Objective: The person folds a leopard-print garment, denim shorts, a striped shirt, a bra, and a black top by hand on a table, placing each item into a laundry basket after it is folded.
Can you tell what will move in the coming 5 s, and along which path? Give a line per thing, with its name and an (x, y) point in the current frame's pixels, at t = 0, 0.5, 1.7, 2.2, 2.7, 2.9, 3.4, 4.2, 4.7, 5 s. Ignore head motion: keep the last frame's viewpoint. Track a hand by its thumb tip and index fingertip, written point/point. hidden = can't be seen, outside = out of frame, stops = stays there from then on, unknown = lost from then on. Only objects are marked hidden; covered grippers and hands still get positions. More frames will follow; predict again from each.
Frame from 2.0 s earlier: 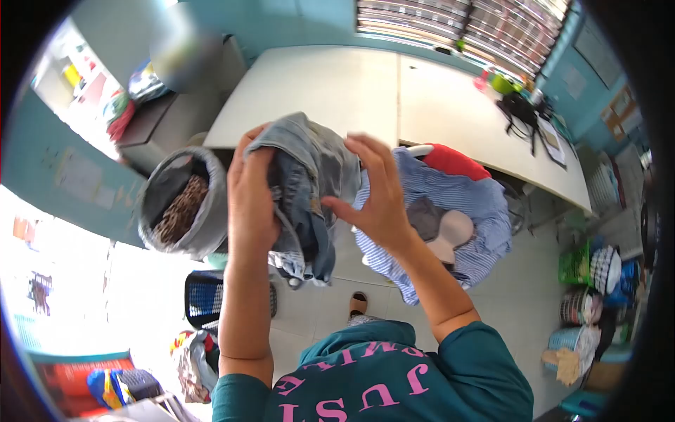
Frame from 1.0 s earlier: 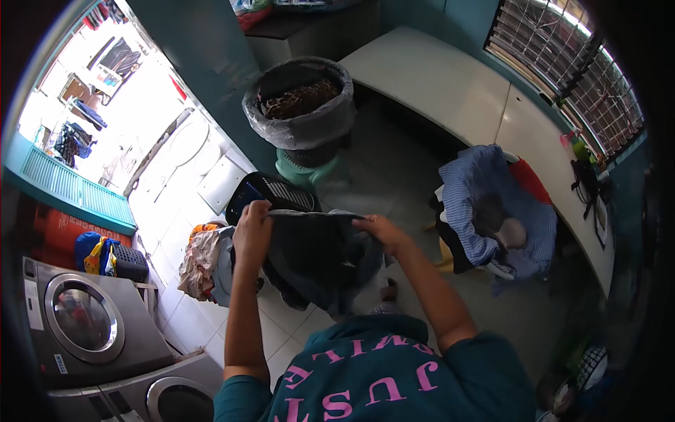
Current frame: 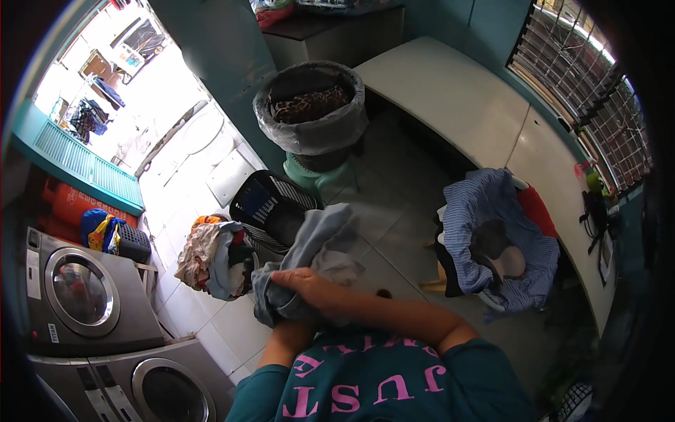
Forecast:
blue denim shorts: (309, 258) (313, 247) (338, 281) (347, 248) (390, 247) (396, 270) (392, 248) (398, 110) (439, 25) (445, 66)
left hand: (323, 249)/(333, 244) (357, 214)/(362, 209) (271, 363)/(305, 338) (245, 296)/(246, 296) (360, 260)/(361, 226) (387, 247)/(386, 231) (358, 219)/(380, 216) (318, 73)/(329, 74) (383, 7)/(384, 7) (392, 75)/(401, 75)
right hand: (276, 268)/(269, 285) (322, 198)/(316, 208) (360, 276)/(350, 282) (392, 216)/(378, 219) (352, 254)/(359, 243) (393, 237)/(397, 233) (430, 238)/(419, 226) (479, 131)/(475, 141) (492, 52)/(497, 50) (474, 103)/(476, 102)

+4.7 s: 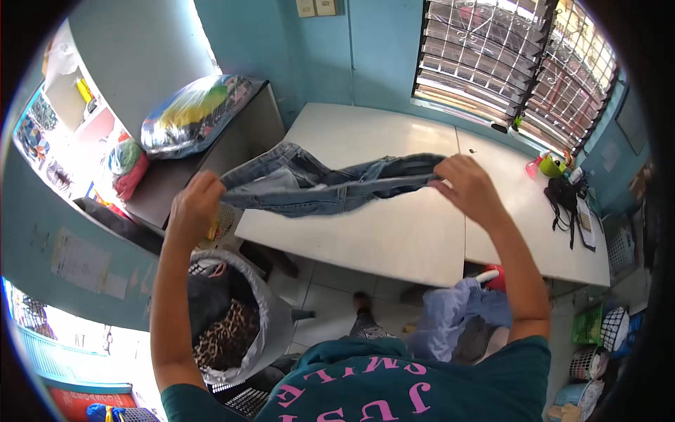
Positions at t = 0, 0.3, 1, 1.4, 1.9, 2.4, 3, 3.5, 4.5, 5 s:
blue denim shorts: (325, 188) (354, 171) (340, 169) (348, 173) (350, 170) (348, 176) (349, 173) (343, 174) (310, 180) (310, 177)
left hand: (216, 193)/(218, 191) (287, 244)/(298, 234) (342, 221)/(339, 206) (317, 207)/(324, 206) (341, 185)/(339, 185) (341, 200)/(340, 193) (341, 197)/(340, 191) (305, 220)/(292, 223) (294, 204)/(284, 198) (296, 229)/(302, 215)
right hand: (433, 185)/(442, 176) (408, 226)/(410, 224) (363, 202)/(367, 200) (352, 192)/(353, 190) (349, 195)/(351, 192) (352, 197)/(351, 195) (361, 214)/(356, 210) (393, 187)/(395, 182) (313, 225)/(301, 217) (351, 187)/(338, 183)

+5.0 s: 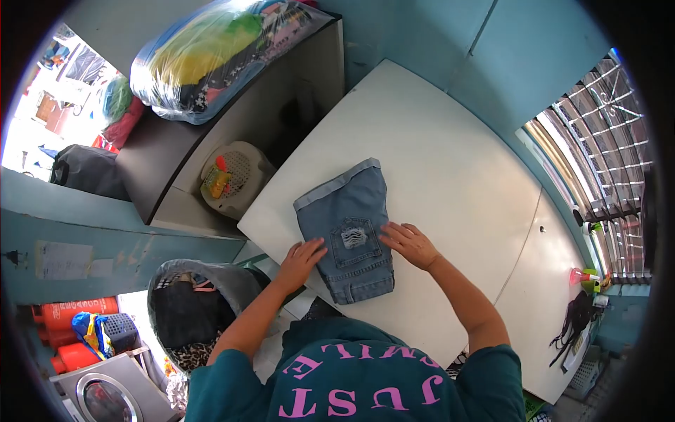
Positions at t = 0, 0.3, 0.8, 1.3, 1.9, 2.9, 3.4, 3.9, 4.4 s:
blue denim shorts: (349, 232) (348, 237) (344, 275) (359, 281) (210, 331) (214, 314) (209, 327) (201, 334) (201, 334)
gray bra top with beige cups: hidden hidden hidden hidden hidden outside outside outside (421, 413)
left hand: (310, 263)/(323, 250) (317, 278)/(324, 262) (315, 304)/(309, 303) (316, 312)/(310, 305) (174, 366)/(156, 353) (208, 363)/(185, 339) (223, 361)/(200, 344) outside outside
right hand: (398, 245)/(385, 235) (391, 268)/(377, 252) (372, 277)/(381, 275) (386, 288)/(387, 282) (209, 356)/(210, 355) (221, 360)/(205, 345) outside outside (410, 409)/(417, 410)

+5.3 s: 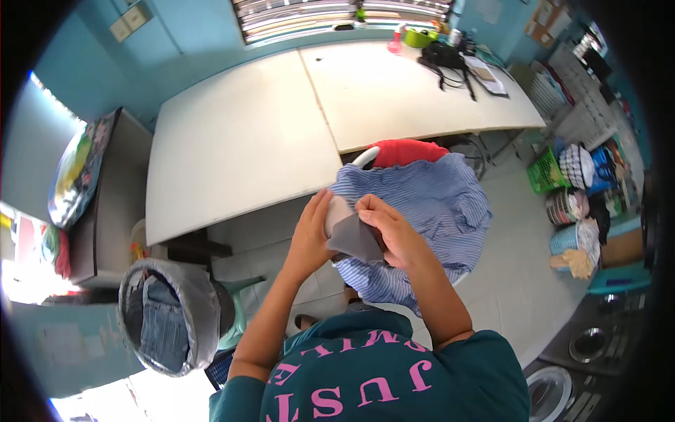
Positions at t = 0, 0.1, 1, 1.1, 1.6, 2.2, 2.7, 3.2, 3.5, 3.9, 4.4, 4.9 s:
gray bra top with beige cups: (351, 232) (346, 231) (232, 320) (236, 328) (203, 307) (203, 276) (177, 282) (185, 269) (209, 303) (219, 286) (187, 199) (225, 157)
left hand: (341, 233)/(328, 193) (324, 233)/(320, 202) (211, 333)/(207, 311) (211, 337)/(208, 318) (185, 328)/(187, 317) (187, 307)/(178, 295) (185, 307)/(150, 279) (127, 314)/(128, 286) (141, 321)/(140, 293) (170, 331)/(174, 316) (137, 233)/(140, 210) (171, 184)/(161, 185)
right hand: (366, 208)/(360, 209) (349, 198)/(346, 201) (228, 307)/(230, 304) (233, 320)/(238, 321) (215, 308)/(216, 294) (204, 274)/(198, 261) (177, 282)/(167, 267) (256, 246)/(248, 234) (245, 265)/(250, 251) (281, 219)/(268, 206) (244, 135)/(247, 136) (261, 108)/(264, 100)

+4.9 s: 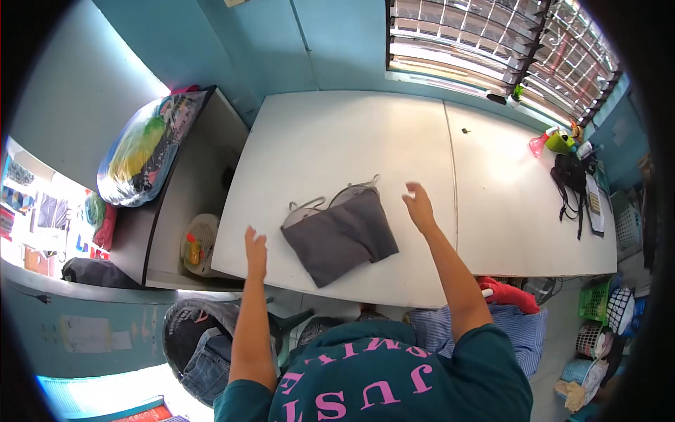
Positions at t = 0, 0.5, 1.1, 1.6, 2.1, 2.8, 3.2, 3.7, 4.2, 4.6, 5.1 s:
gray bra top with beige cups: (340, 234) (335, 227) (285, 179) (249, 258) (145, 352) (189, 354) (180, 344) stops
blue striped shirt: (496, 332) (496, 332) (496, 332) (496, 332) (496, 332) (496, 332) (496, 332) (496, 332) (473, 352) (469, 346) (477, 346)
left hand: (263, 236)/(249, 226) (297, 225)/(282, 227) (269, 194)/(276, 191) (221, 257)/(218, 253) (134, 356)/(117, 351) (177, 337)/(179, 335) (175, 329)/(175, 328) (289, 278)/(292, 266) (433, 355)/(448, 351) (427, 357)/(441, 352) (427, 355)/(440, 352)
right hand: (402, 194)/(408, 184) (366, 200)/(383, 196) (277, 204)/(274, 202) (241, 220)/(239, 202) (150, 331)/(141, 318) (192, 351)/(183, 339) (253, 361)/(248, 354) (466, 378)/(474, 373) (532, 377)/(525, 376) (549, 334)/(544, 333) (557, 322)/(556, 326)

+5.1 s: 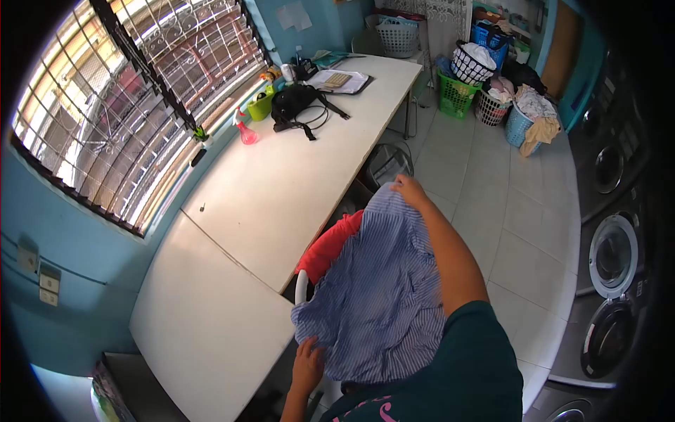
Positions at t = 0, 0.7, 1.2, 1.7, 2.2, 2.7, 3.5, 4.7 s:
blue striped shirt: (374, 290) (139, 335) (44, 348) (77, 334) (138, 351) (147, 394) (158, 398) (107, 221)
left hand: (321, 360)/(323, 349) (92, 362)/(79, 321) unknown

